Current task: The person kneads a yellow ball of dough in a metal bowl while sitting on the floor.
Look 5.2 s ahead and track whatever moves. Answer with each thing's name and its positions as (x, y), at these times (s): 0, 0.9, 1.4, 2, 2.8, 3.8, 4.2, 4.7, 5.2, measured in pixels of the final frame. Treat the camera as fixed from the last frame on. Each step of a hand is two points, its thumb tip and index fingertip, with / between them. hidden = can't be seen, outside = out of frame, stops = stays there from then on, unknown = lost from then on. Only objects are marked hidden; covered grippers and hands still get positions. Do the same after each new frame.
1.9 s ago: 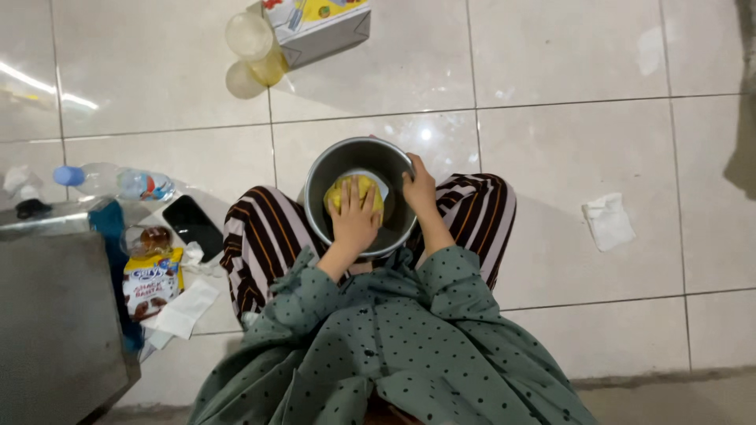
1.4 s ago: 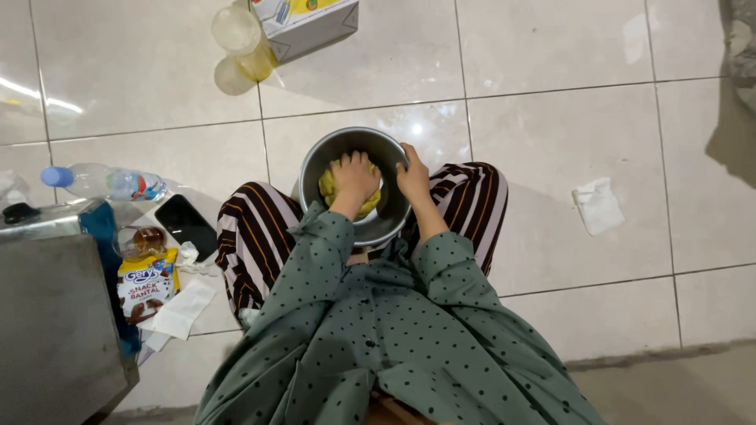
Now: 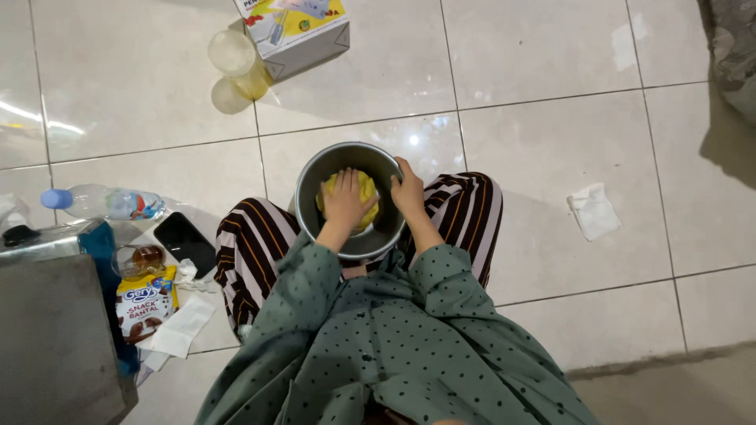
yellow ball of dough: (348, 199) (348, 202) (343, 212) (343, 214) (347, 218) (355, 208) (361, 218) (352, 204) (356, 209)
left hand: (377, 196)/(355, 171) (372, 184)/(359, 171) (304, 203)/(296, 180) stops
right hand: (391, 179)/(392, 158) (393, 178)/(393, 157) (319, 187)/(326, 178) (336, 212)/(337, 193) (335, 216)/(335, 197) (329, 189)/(338, 182) (344, 237)/(330, 211) (355, 218)/(367, 191) (322, 192)/(329, 185)

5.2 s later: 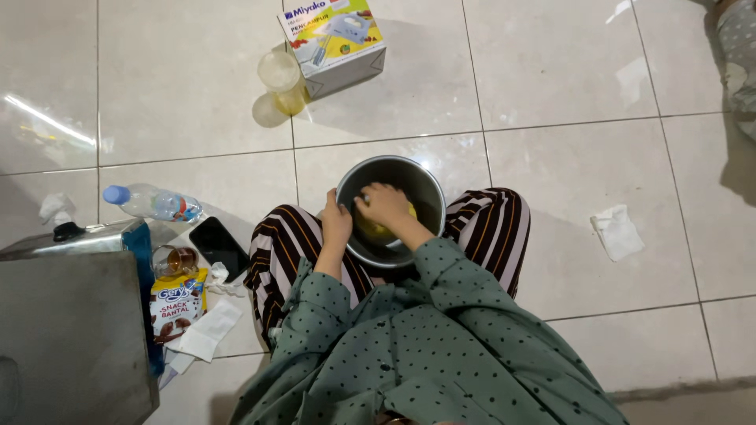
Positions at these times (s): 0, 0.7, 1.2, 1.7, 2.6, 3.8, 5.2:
right hand: (356, 199)/(361, 193) (359, 183)/(367, 183) (375, 250)/(369, 217) (369, 238)/(357, 209) (374, 231)/(390, 211) (356, 195)/(352, 190) (389, 225)/(396, 192)

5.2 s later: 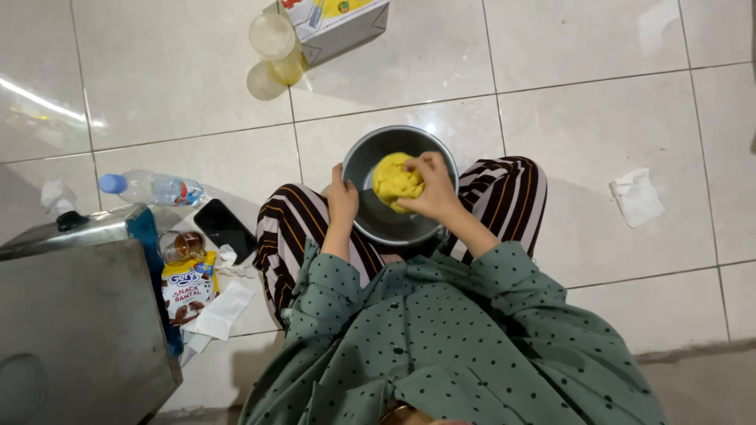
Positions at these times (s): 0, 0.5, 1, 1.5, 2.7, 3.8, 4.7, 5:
yellow ball of dough: (397, 181) (395, 176) (395, 193) (390, 188) (389, 195) (392, 202) (391, 204) (395, 182)
right hand: (400, 203)/(406, 167) (390, 175)/(399, 148) (383, 209)/(390, 198) (369, 185)/(378, 162) (381, 214)/(383, 190) (382, 208)/(381, 184) (391, 232)/(378, 195) (395, 208)/(398, 183)

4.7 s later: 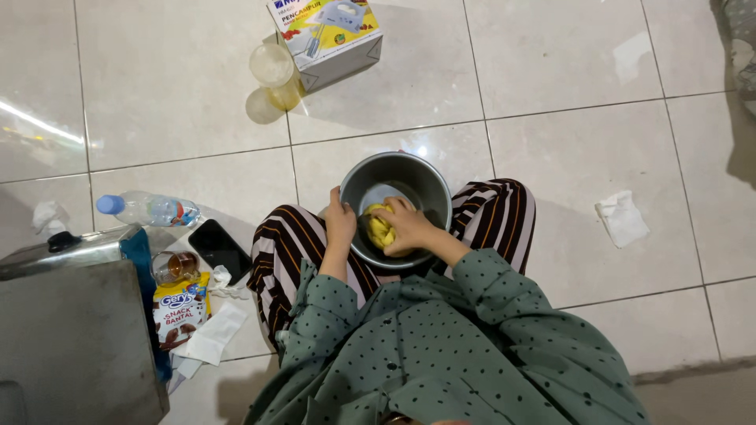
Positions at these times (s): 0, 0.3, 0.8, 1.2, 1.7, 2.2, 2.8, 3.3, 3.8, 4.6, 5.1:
yellow ball of dough: (385, 226) (389, 204) (385, 205) (381, 213) (389, 206) (388, 218) (380, 216) (391, 224) (385, 210) (380, 217) (392, 196)
right hand: (385, 253)/(372, 216) (390, 230)/(392, 206) (370, 221)/(378, 218) (353, 214)/(359, 201) (376, 181)/(385, 172) (367, 243)/(364, 222) (363, 218)/(359, 193) (385, 233)/(388, 212) (385, 235)/(384, 211) (370, 247)/(363, 216) (394, 238)/(377, 213)

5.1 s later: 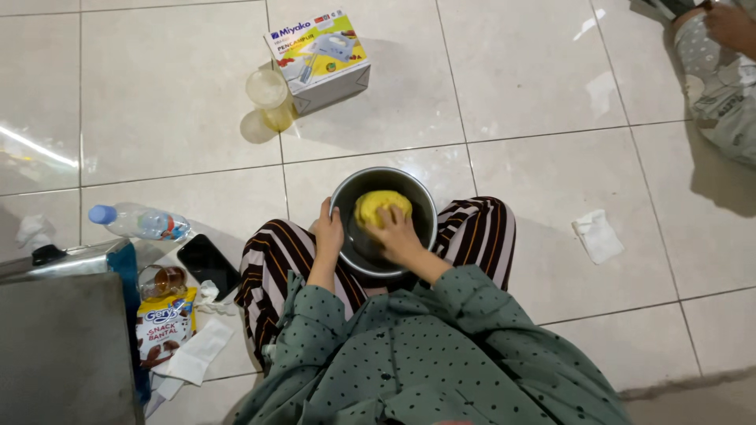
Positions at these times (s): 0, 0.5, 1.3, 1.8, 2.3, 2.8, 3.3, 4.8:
yellow ball of dough: (383, 210) (372, 227) (384, 219) (376, 233) (382, 216) (375, 229) (370, 240) (367, 228)
left hand: (336, 209)/(332, 197) (337, 209)/(332, 198) (339, 208)/(335, 197) (336, 213)/(332, 201) (333, 216)/(328, 204) (338, 216)/(329, 201) (335, 212)/(332, 203) (332, 220)/(320, 208)
right hand: (384, 251)/(368, 226) (363, 208)/(368, 200) (371, 207)/(391, 183) (367, 266)/(358, 230) (379, 244)/(381, 218) (366, 201)/(369, 188) (359, 229)/(362, 215) (368, 257)/(360, 236)

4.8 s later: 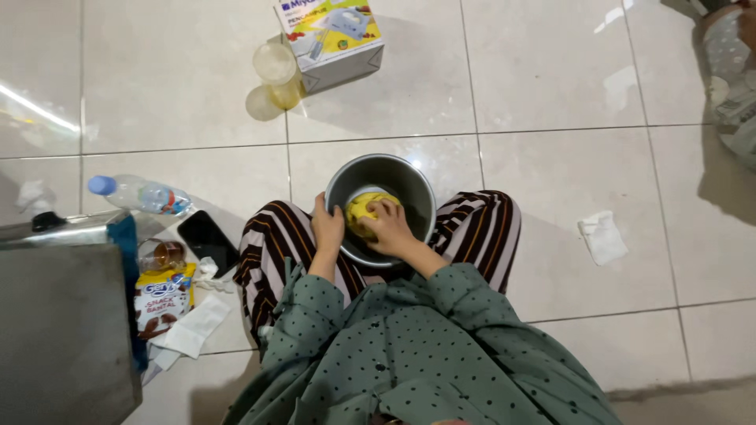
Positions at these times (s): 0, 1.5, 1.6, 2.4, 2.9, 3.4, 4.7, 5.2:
yellow ball of dough: (370, 215) (381, 214) (380, 216) (378, 206) (371, 207) (380, 223) (374, 220) (379, 203)
left hand: (335, 205)/(324, 191) (401, 221)/(397, 198) (404, 218)/(397, 195) (387, 221)/(384, 193) (395, 200)/(391, 193) (403, 244)/(405, 223) (396, 225)/(383, 191) (380, 217)/(361, 191)
right hand: (369, 244)/(362, 222) (417, 189)/(416, 170) (419, 184)/(420, 168) (416, 188)/(412, 168) stops

